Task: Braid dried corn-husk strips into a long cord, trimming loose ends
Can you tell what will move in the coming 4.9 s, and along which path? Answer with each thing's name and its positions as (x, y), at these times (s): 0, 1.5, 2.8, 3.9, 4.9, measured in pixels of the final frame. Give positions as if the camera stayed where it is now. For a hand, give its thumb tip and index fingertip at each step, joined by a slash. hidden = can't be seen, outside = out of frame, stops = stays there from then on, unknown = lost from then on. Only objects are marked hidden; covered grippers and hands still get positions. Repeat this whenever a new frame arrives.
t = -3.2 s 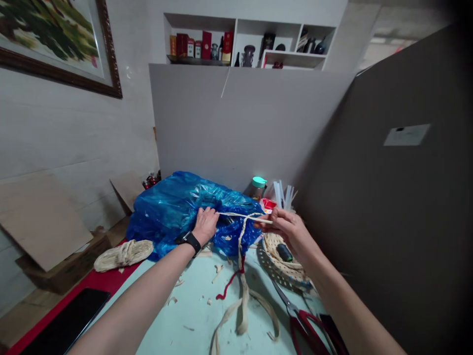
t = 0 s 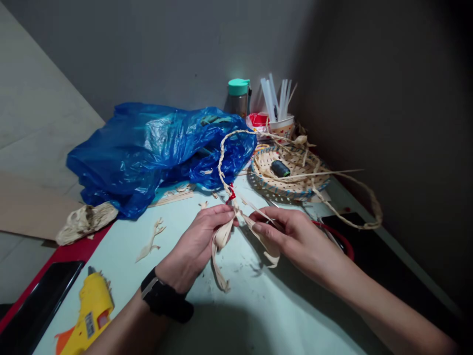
right hand: (257, 224)/(255, 233) (270, 206)/(265, 212) (248, 208)/(255, 223) (253, 219)/(249, 224) (251, 223)/(245, 224)

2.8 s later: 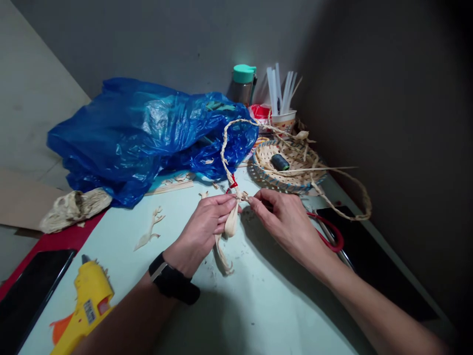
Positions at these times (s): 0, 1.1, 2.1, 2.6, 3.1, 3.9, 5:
left hand: (242, 201)/(246, 203) (247, 206)/(243, 207) (250, 205)/(247, 209) (243, 206)/(243, 214) (241, 200)/(236, 214) (243, 205)/(242, 210) (238, 213)/(239, 213)
right hand: (252, 199)/(256, 213) (256, 209)/(250, 214) (254, 213)/(248, 215) (252, 211)/(246, 216) (250, 218)/(239, 218) (254, 211)/(247, 198) (240, 205)/(245, 219)

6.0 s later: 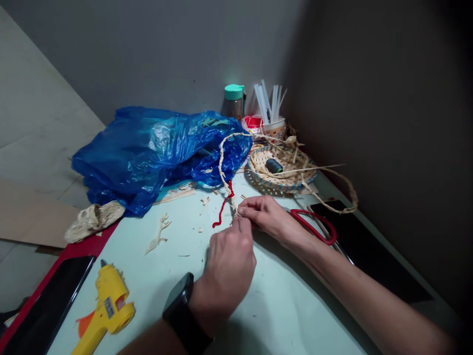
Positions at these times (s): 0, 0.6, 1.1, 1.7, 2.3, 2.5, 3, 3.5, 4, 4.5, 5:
left hand: (243, 234)/(251, 228) (244, 213)/(244, 212) (238, 216)/(237, 214) (240, 207)/(237, 216) (238, 207)/(241, 216) (235, 207)/(240, 217) (244, 214)/(246, 211) (236, 217)/(237, 221) (240, 222)/(243, 231) (243, 221)/(245, 234) (243, 210)/(234, 203)
right hand: (238, 212)/(238, 221) (241, 210)/(240, 214) (243, 214)/(242, 214) (250, 211)/(248, 221) (245, 231)/(239, 237) (242, 226)/(239, 233) (244, 207)/(239, 207) (239, 211)/(246, 228) (239, 211)/(246, 228) (242, 210)/(243, 220) (241, 213)/(241, 226)

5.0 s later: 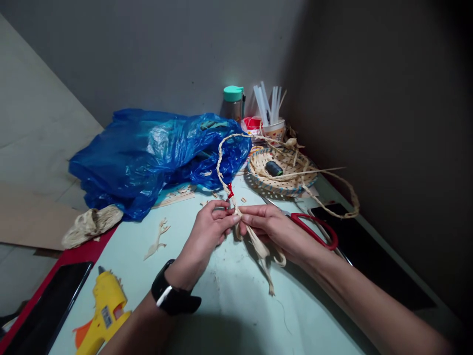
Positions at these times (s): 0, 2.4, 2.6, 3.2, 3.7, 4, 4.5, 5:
red-handled scissors: (305, 225) hidden (274, 238) (274, 229) (282, 228) (280, 228) (276, 228) (280, 233)
left hand: (243, 215)/(234, 208) (238, 220)/(242, 223) (236, 217)/(243, 219) (241, 216)/(244, 215) (242, 217)/(241, 217) stops

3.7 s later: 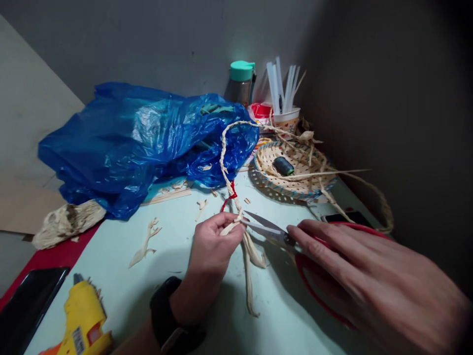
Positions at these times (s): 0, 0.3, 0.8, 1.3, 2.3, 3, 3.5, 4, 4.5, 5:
red-handled scissors: (300, 248) (296, 248) (291, 246) (296, 253) (280, 246) (288, 223) (302, 230) stops
left hand: (246, 225)/(245, 224) (246, 224)/(244, 226) (245, 225)/(242, 228) (244, 224)/(242, 225) (245, 226)/(244, 234) (248, 222)/(247, 226) (248, 227)/(249, 226) (253, 233)/(252, 228) (249, 231)/(244, 235) (252, 230)/(247, 233)

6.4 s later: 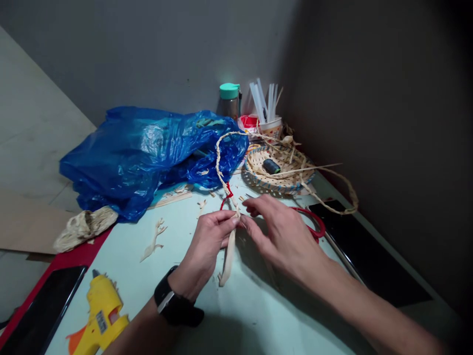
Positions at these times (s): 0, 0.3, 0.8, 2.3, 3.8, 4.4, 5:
braided corn-husk cord with red tie: (218, 171) (219, 170) (215, 173) (220, 161) (217, 173) stops
left hand: (245, 220)/(246, 221) (240, 222)/(244, 227) (233, 231)/(235, 247) (277, 171)/(280, 178) (186, 162)/(188, 170) (214, 120)/(214, 125) (202, 123)/(211, 123)
right hand: (245, 222)/(244, 224) (238, 220)/(241, 232) (235, 220)/(240, 240) (238, 225)/(237, 237) (236, 220)/(238, 237) stops

